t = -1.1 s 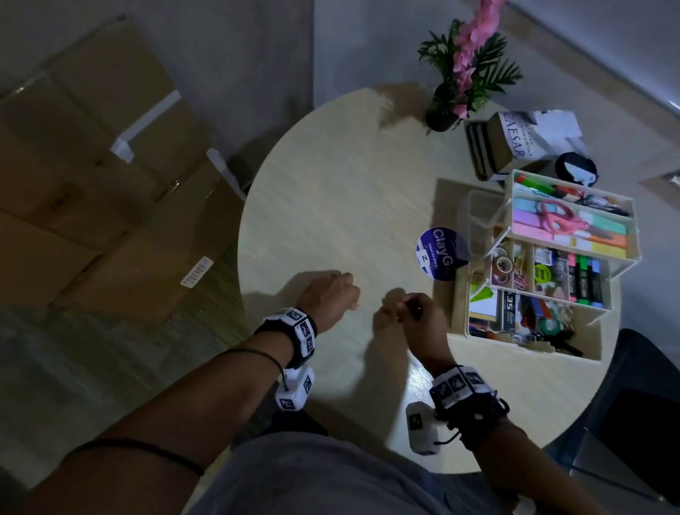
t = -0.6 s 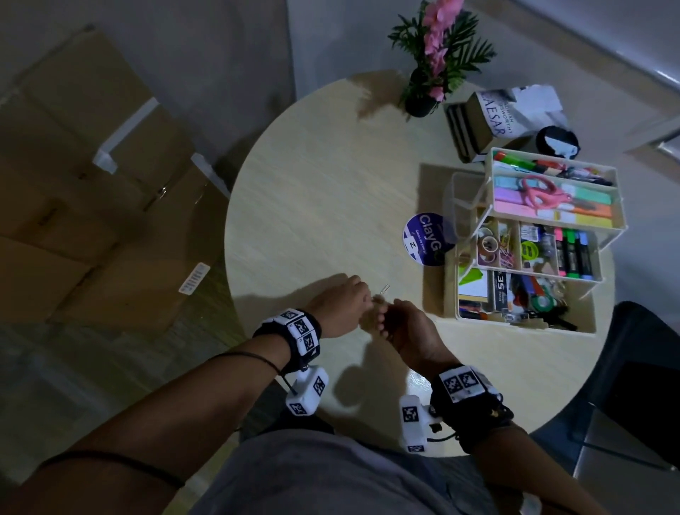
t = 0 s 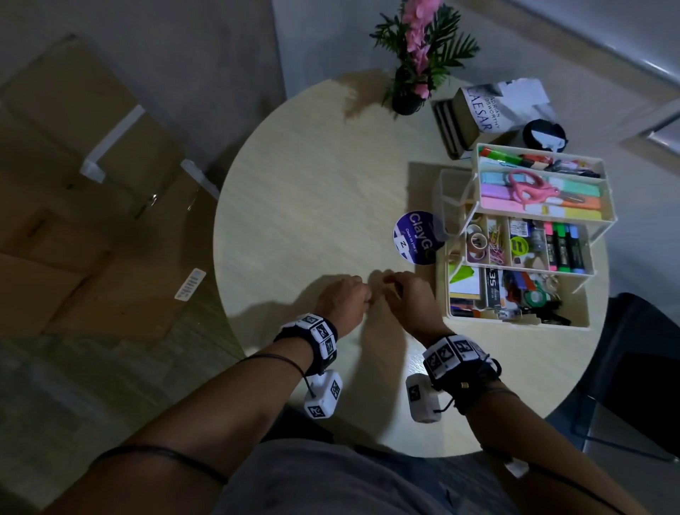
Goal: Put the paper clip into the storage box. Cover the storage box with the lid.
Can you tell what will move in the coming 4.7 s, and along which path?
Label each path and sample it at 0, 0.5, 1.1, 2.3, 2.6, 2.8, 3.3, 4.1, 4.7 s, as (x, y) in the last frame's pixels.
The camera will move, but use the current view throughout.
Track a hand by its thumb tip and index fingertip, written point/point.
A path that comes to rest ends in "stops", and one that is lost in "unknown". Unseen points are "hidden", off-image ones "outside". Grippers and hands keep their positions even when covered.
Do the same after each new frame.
left hand: (366, 301)/(365, 302) (364, 301)/(360, 301) (368, 282)/(361, 288) (421, 256)/(429, 253) (340, 310)/(346, 278) (339, 309)/(347, 277) (339, 308)/(348, 276) (378, 272)/(376, 260) (433, 199)/(425, 203)
right hand: (388, 290)/(385, 284) (385, 297)/(376, 297) (380, 307)/(387, 301) (533, 271)/(509, 254) (456, 285)/(446, 285) (392, 310)/(383, 296) (382, 300)/(380, 295) (485, 258)/(486, 261) (616, 215)/(621, 213)

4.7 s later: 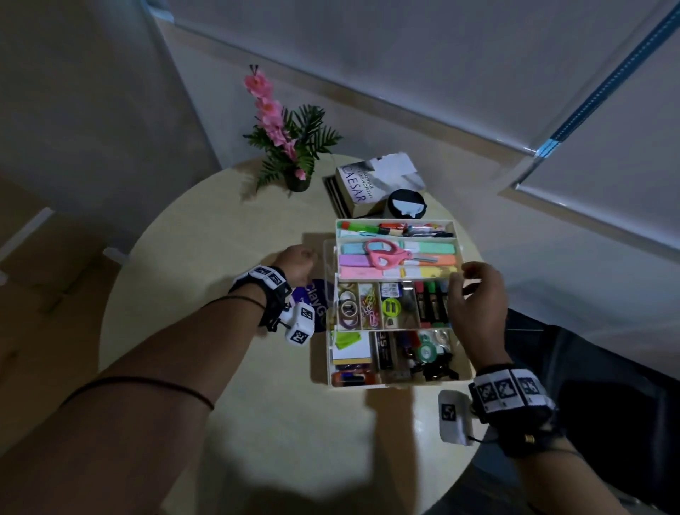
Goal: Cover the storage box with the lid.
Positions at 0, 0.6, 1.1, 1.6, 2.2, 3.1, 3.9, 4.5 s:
clear plastic tiered storage box with hinged lid: (395, 302) (397, 304) (403, 321) (412, 350) (414, 360) (411, 354) (406, 351) (334, 256)
left hand: (317, 269)/(313, 273) (326, 254)/(326, 260) (330, 248)/(324, 239) (357, 372)/(360, 308) (370, 402)/(387, 363) (378, 401)/(398, 352) (378, 364)/(372, 343) (301, 253)/(294, 245)
right hand: (456, 274)/(462, 271) (467, 268)/(464, 264) (474, 317)/(475, 312) (471, 356)/(472, 357) (428, 414)/(430, 414) (425, 411)/(424, 396) (470, 332)/(458, 338) (392, 255)/(386, 249)

